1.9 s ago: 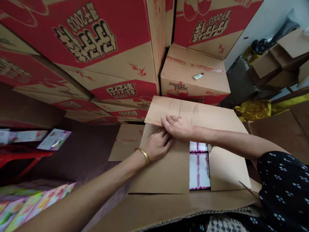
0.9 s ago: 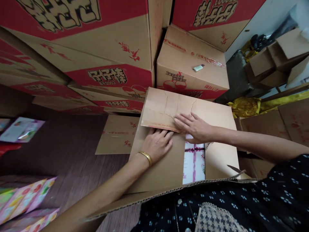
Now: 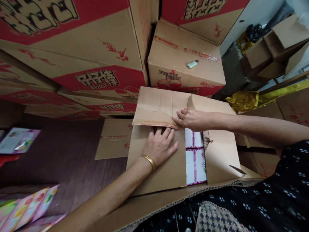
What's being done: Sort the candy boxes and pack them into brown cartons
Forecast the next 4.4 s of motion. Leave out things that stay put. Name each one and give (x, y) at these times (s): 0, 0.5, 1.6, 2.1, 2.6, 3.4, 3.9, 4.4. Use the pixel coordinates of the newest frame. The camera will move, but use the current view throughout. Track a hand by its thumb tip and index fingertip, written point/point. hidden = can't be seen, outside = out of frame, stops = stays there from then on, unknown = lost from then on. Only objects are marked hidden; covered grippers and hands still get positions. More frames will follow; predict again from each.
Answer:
left hand: (175, 141)/(173, 130) (177, 147)/(180, 132) (166, 142)/(170, 132) (168, 143)/(172, 129) (172, 143)/(172, 132) (179, 140)/(175, 128) (178, 140)/(177, 127) (175, 146)/(176, 134)
right hand: (185, 122)/(176, 120) (187, 120)/(179, 123) (169, 133)/(165, 115) (170, 122)/(167, 117) (184, 131)/(174, 118) (188, 119)/(183, 121) (192, 114)/(187, 119) (205, 62)/(204, 73)

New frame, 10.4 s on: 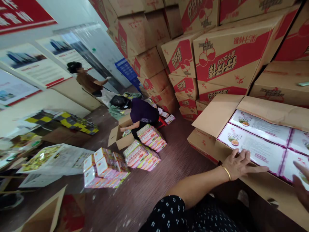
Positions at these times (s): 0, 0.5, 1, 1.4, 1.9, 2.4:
left hand: (246, 170)/(267, 170) (254, 183)/(261, 168) (257, 175)/(254, 163) (258, 172)/(255, 160) stops

